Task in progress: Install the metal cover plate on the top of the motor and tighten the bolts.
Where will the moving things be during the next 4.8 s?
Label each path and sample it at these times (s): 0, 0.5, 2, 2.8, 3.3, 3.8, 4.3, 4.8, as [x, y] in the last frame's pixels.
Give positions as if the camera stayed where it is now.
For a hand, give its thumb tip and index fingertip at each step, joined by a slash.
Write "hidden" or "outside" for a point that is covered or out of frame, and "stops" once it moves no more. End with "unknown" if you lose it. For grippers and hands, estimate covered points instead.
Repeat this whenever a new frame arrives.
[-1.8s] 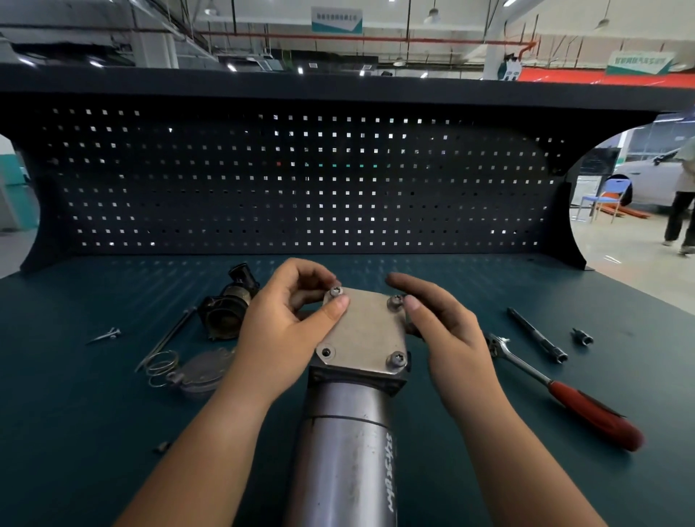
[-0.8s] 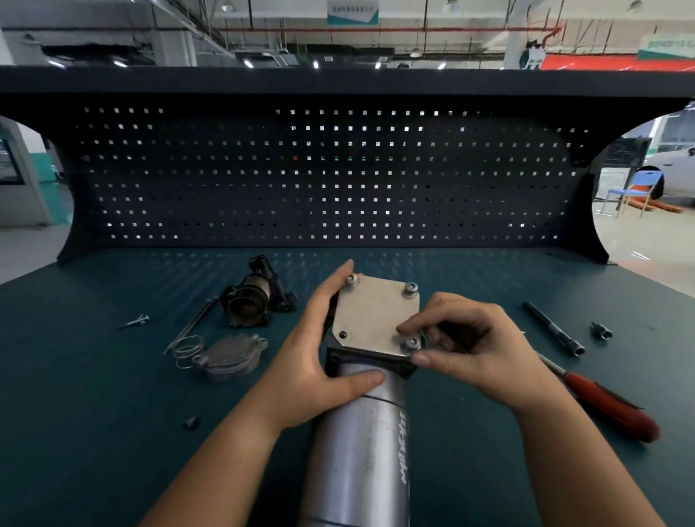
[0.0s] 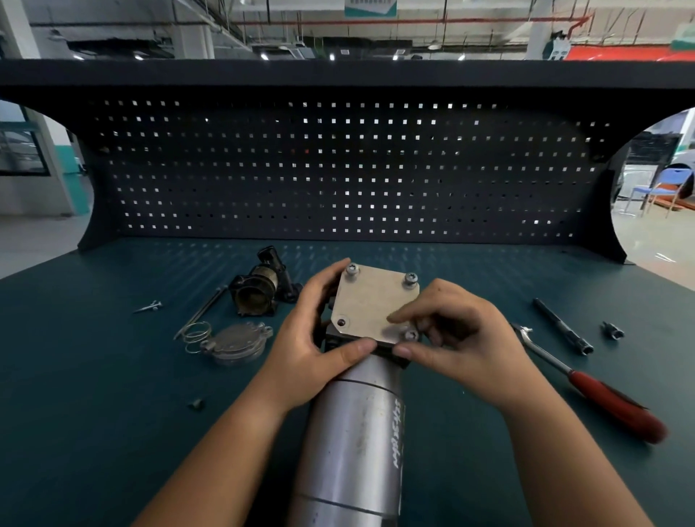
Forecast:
right hand: [390, 350]/[392, 327] [388, 335]/[393, 314] [397, 345]/[410, 334] [402, 350]/[396, 326] [406, 347]/[401, 323] [399, 348]/[401, 328] [393, 346]/[412, 328] [399, 347]/[396, 327]

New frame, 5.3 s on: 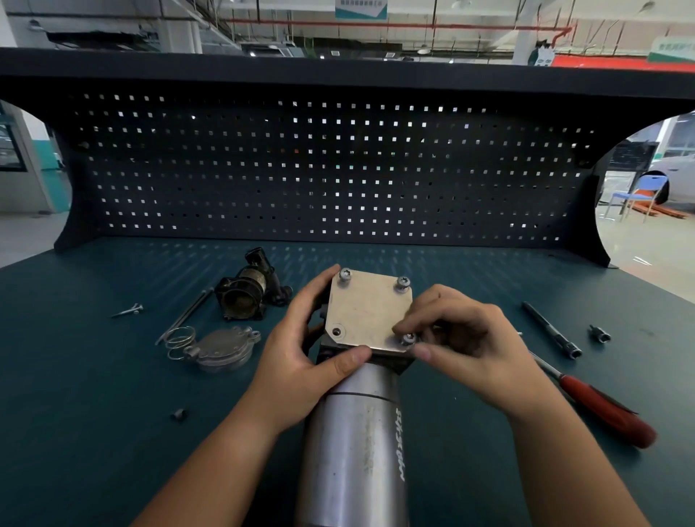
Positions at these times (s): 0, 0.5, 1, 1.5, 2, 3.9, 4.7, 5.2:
socket-head bolt: [178, 415] [178, 415] [178, 415] [178, 415] hidden [208, 359] [332, 329] [334, 331]
left hand: [369, 349]/[341, 269] [368, 348]/[342, 268] [369, 348]/[342, 267] [352, 294]/[337, 245] [350, 273]/[351, 267] [232, 355]/[212, 307] [340, 340]/[332, 309] [338, 348]/[336, 314]
right hand: [402, 352]/[394, 339] [401, 351]/[396, 336] [399, 348]/[400, 341] [408, 285]/[392, 272] [394, 287]/[399, 277] [128, 417]/[119, 367] [338, 333]/[338, 321] [327, 320]/[321, 316]

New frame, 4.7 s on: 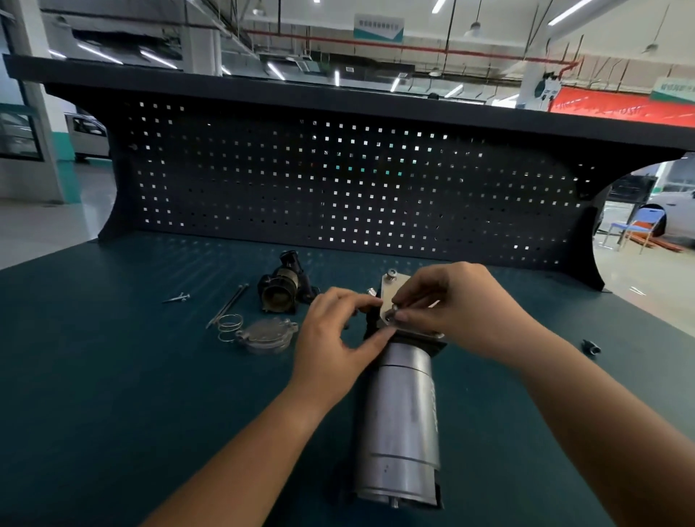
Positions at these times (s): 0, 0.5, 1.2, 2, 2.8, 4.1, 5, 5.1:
red-handled ratchet wrench: [565, 383] [565, 383] [565, 383] [565, 383] [565, 383] [675, 472] [644, 433] [635, 378]
left hand: [393, 324]/[382, 302] [391, 330]/[388, 306] [393, 330]/[385, 303] [392, 332]/[387, 305] [389, 330]/[386, 300] [619, 365]/[620, 304] [534, 406]/[517, 304] [471, 357]/[459, 283]
right hand: [390, 320]/[394, 309] [383, 309]/[375, 306] [375, 306]/[388, 298] [377, 318]/[381, 294] [379, 293]/[428, 302] [646, 467]/[634, 458] [629, 437]/[589, 432] [637, 370]/[579, 390]

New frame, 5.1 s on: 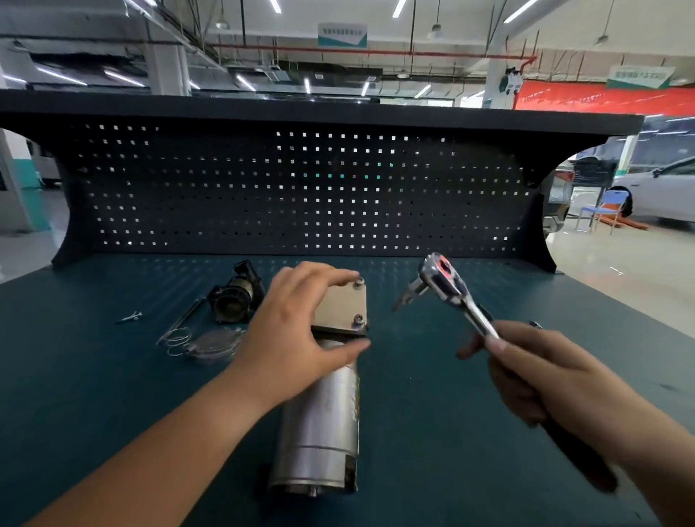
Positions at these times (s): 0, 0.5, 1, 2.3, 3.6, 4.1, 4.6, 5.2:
red-handled ratchet wrench: [502, 348] [447, 320] [454, 320] [438, 272] [465, 294] [454, 394] [388, 407] [470, 305]
left hand: [374, 345]/[361, 277] [368, 326]/[362, 265] [367, 321]/[360, 268] [381, 316]/[381, 290] [389, 304]/[383, 293] [388, 314]/[386, 289] [384, 305]/[370, 295] [375, 308]/[375, 288]
right hand: [485, 339]/[458, 364] [423, 314]/[417, 342] [432, 315]/[423, 343] [420, 277]/[436, 285] [458, 300]/[448, 301] [419, 396]/[432, 393] [347, 415]/[363, 424] [455, 312]/[456, 312]

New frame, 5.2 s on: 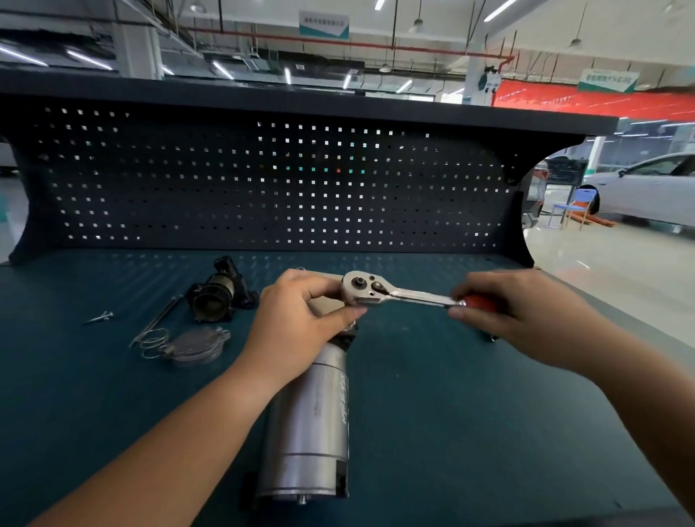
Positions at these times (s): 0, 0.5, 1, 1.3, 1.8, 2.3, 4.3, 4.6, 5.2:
red-handled ratchet wrench: [462, 303] [370, 422] [472, 307] [448, 262] [376, 413] [471, 328] hidden hidden [440, 257]
left hand: [365, 307]/[366, 287] [372, 310]/[355, 295] [370, 307]/[358, 292] [367, 307]/[362, 289] [377, 310]/[363, 284] [381, 315]/[366, 295] [381, 303]/[362, 289] [369, 308]/[363, 285] [377, 308]/[372, 288]
right hand: [447, 311]/[448, 310] [326, 419]/[383, 433] [541, 314]/[496, 286] [485, 251]/[468, 236] [322, 476]/[342, 459] [508, 309]/[505, 299] unknown

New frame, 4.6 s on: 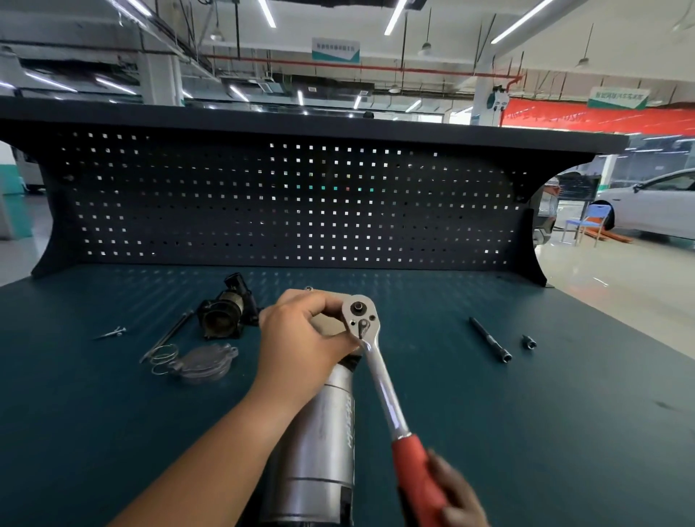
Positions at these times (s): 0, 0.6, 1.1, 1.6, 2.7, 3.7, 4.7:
red-handled ratchet wrench: hidden [447, 277] [433, 336] [408, 440] [389, 443] [477, 334] [445, 275]

